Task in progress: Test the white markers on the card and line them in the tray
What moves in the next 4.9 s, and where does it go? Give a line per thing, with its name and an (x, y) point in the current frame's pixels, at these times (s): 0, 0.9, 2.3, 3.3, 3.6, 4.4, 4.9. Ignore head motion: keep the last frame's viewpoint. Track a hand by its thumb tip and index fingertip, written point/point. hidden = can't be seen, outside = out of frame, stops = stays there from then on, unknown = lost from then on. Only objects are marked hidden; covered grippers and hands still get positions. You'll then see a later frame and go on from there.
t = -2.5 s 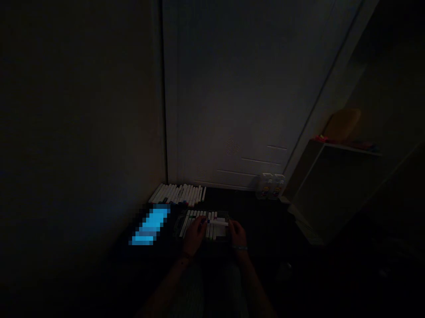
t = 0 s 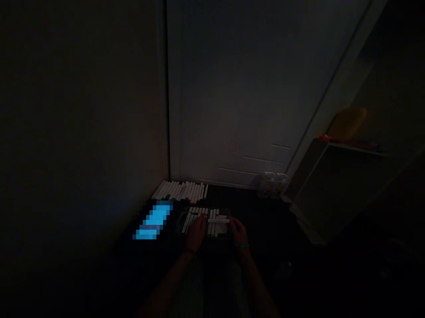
left hand: (206, 219)/(208, 216) (208, 220)/(212, 212) (218, 239)/(219, 219) (220, 239)/(221, 221) (220, 240)/(221, 222) (219, 238)/(222, 226) (219, 238)/(222, 226)
right hand: (232, 221)/(228, 219) (234, 220)/(232, 220) (218, 232)/(218, 228) (223, 225)/(226, 218) (222, 225)/(226, 217) (230, 212)/(224, 209) (226, 214)/(222, 211)

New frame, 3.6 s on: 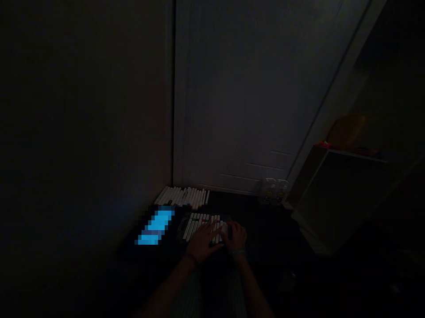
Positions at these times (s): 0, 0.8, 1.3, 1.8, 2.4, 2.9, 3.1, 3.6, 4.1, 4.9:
left hand: (221, 247)/(222, 229) (221, 245)/(224, 232) (221, 245)/(224, 233) (221, 246)/(223, 233) (221, 245)/(224, 233) (221, 245)/(223, 234) (221, 244)/(223, 227) (202, 246)/(204, 218) (202, 247)/(205, 224) (204, 247)/(207, 225)
right hand: (223, 232)/(228, 224) (232, 218)/(226, 216) (228, 220)/(224, 217) (228, 221)/(223, 217) (227, 221)/(223, 219) (228, 220)/(225, 216) (229, 220)/(227, 212) (229, 220)/(227, 214) (226, 222)/(224, 217) (228, 211)/(226, 211)

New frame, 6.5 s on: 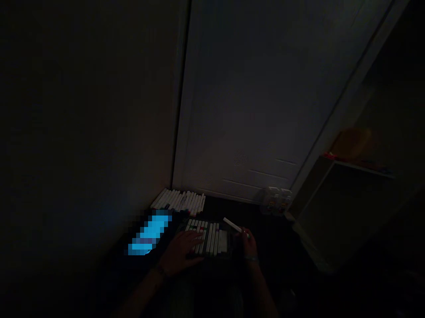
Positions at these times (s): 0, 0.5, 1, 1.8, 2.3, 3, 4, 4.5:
white marker: (234, 226) (220, 244) (218, 240) stops
left hand: (200, 258)/(205, 241) (211, 245)/(213, 243) (210, 243)/(211, 241) (206, 240)/(208, 235) stops
right hand: (242, 231)/(237, 233) (231, 242)/(227, 243) (233, 241)/(229, 240) stops

